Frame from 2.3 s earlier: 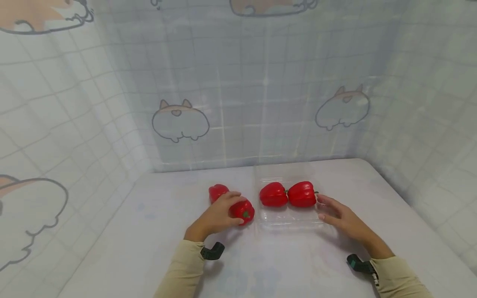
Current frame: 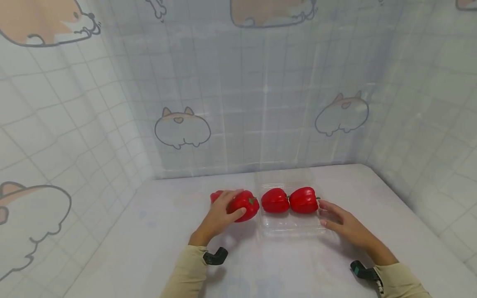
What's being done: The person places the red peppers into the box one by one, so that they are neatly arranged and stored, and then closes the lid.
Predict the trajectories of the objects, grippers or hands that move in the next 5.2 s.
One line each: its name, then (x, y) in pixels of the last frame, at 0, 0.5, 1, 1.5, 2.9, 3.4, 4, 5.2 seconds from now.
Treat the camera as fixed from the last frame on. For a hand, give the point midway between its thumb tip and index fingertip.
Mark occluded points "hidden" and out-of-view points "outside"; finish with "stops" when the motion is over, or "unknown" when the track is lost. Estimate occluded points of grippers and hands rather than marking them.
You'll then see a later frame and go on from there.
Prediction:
red bell pepper: (244, 205) (248, 204) (255, 201) (262, 198) (287, 203) (298, 208) (306, 210) (309, 213)
left hand: (238, 204) (244, 203) (251, 200) (260, 197) (286, 202) (295, 207) (304, 210) (304, 214)

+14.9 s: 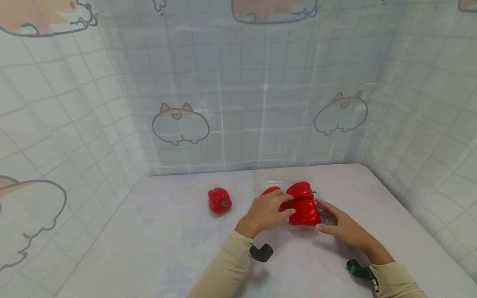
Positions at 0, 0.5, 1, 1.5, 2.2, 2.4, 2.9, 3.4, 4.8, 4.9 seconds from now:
left hand: (287, 208) (261, 199) (231, 190) (213, 187) (213, 194) (212, 195) (211, 199) (210, 201) (216, 197) (215, 196)

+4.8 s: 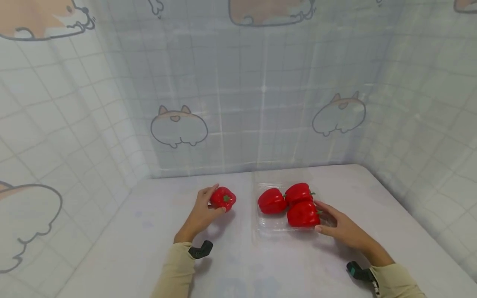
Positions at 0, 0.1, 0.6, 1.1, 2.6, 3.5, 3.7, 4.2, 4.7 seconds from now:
red bell pepper: (223, 199) (221, 199) (228, 201) (233, 200) (245, 200) (258, 201) (263, 201) (268, 204) (271, 209)
left hand: (215, 199) (214, 198) (222, 201) (228, 201) (242, 199) (260, 201) (263, 202) (268, 207) (275, 211)

